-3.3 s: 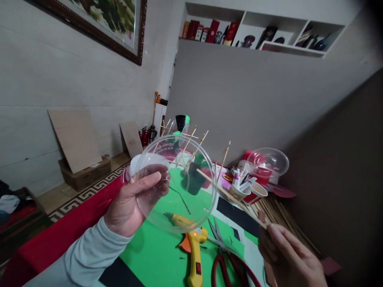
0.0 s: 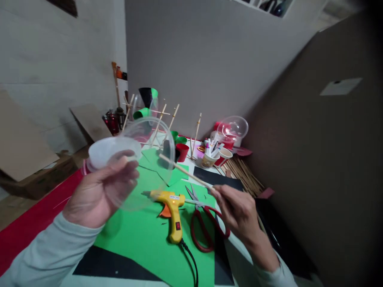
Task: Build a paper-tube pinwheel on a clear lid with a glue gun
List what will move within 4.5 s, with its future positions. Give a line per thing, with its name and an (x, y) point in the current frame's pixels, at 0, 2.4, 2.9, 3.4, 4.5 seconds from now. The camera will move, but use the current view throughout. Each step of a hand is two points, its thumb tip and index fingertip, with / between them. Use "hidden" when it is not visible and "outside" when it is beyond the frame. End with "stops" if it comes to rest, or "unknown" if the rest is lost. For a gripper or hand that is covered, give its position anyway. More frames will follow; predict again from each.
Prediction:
clear round plastic lid: hidden (126, 178) (147, 183) (149, 182) (173, 210)
wooden stick: (196, 179) (185, 200) (185, 204) (179, 206) (186, 207)
right hand: (213, 192)/(212, 200) (213, 218)/(197, 211) (204, 207)/(190, 213) (191, 214)/(180, 219) (185, 207)/(178, 210)

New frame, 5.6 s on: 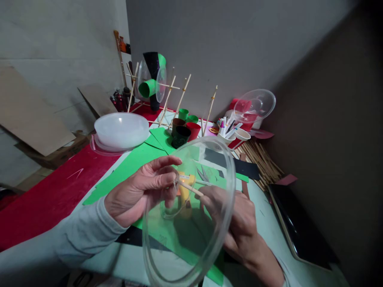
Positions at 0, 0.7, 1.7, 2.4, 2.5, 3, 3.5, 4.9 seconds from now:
clear round plastic lid: (188, 209) (186, 178) (196, 174) (177, 145) (175, 147) (177, 154) hidden (172, 196)
wooden stick: (201, 195) (256, 195) (249, 181) (235, 187) (238, 190) (245, 195) (211, 182) (172, 174)
left hand: (186, 178)/(177, 163) (172, 160)/(155, 122) (183, 175)/(199, 161) (167, 161)/(175, 142) (172, 164)/(175, 144) (176, 167)/(178, 155) unknown
right hand: (208, 199)/(199, 208) (229, 165)/(214, 171) (232, 154)/(229, 167) (222, 179)/(210, 159) (228, 180)/(209, 161) (225, 184)/(208, 164) (212, 184)/(207, 202) (178, 204)/(161, 199)

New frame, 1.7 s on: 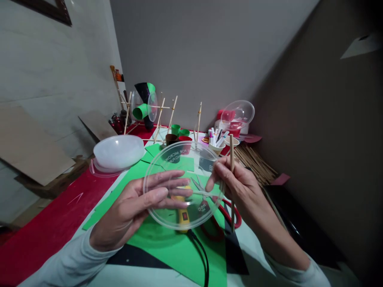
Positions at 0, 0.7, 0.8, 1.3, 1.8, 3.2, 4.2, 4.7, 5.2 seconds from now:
clear round plastic lid: (184, 185) (164, 161) (163, 163) (166, 168) hidden (159, 206) (125, 198) (121, 196) (125, 213)
wooden stick: (232, 185) (219, 192) (221, 195) (227, 198) (198, 191) (156, 187) (144, 178) (144, 181) (143, 185)
left hand: (171, 186)/(184, 172) (156, 176)/(163, 158) (161, 178)/(163, 160) (166, 180)/(167, 169) unknown
right hand: (214, 162)/(215, 174) (208, 187)/(195, 170) (212, 187)/(194, 171) (209, 190)/(194, 174) (199, 192)/(196, 209) (161, 211)/(150, 209) (155, 218)/(125, 201) (120, 242)/(122, 190) (168, 216)/(144, 198)

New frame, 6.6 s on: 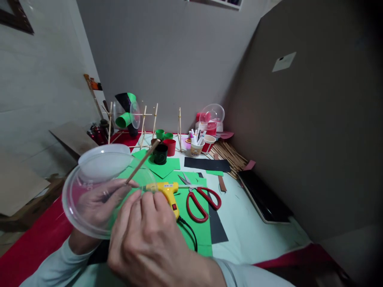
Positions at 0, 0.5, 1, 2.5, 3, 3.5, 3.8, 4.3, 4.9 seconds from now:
clear round plastic lid: (109, 194) (78, 188) (87, 189) (106, 185) (108, 177) (104, 170) (71, 162) (74, 160) (63, 158)
wooden stick: (131, 176) (98, 163) (101, 167) hidden (123, 158) (115, 157) (82, 142) (89, 144) (67, 140)
yellow hot glue gun: (168, 191) (168, 191) (168, 191) (168, 191) (168, 191) (168, 191) (168, 191) (166, 192) (169, 178)
left hand: (132, 185)/(133, 186) (108, 174)/(109, 174) (114, 172)/(115, 170) unknown
right hand: (127, 216)/(127, 194) (178, 155)/(176, 152) (176, 174)/(177, 181) (126, 190)/(130, 186) (139, 175)/(143, 172) (146, 164)/(143, 170) (195, 181)/(196, 185) (163, 203)/(175, 199) (165, 188)/(173, 186)

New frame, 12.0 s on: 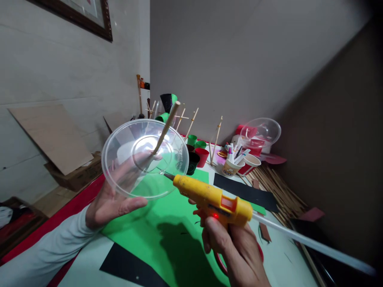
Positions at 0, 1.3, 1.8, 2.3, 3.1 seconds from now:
clear round plastic lid: (145, 158) (124, 145) (130, 150) (136, 153) (145, 166)
wooden stick: (157, 147) (134, 133) (140, 137) (145, 140) (157, 149)
black paper tube cup: (192, 163) (192, 163) (191, 162) (198, 158) (192, 182)
left hand: (141, 197)/(149, 153) (133, 170)/(135, 140) (133, 172)/(134, 146) (149, 180)/(145, 147) (155, 199)/(151, 157)

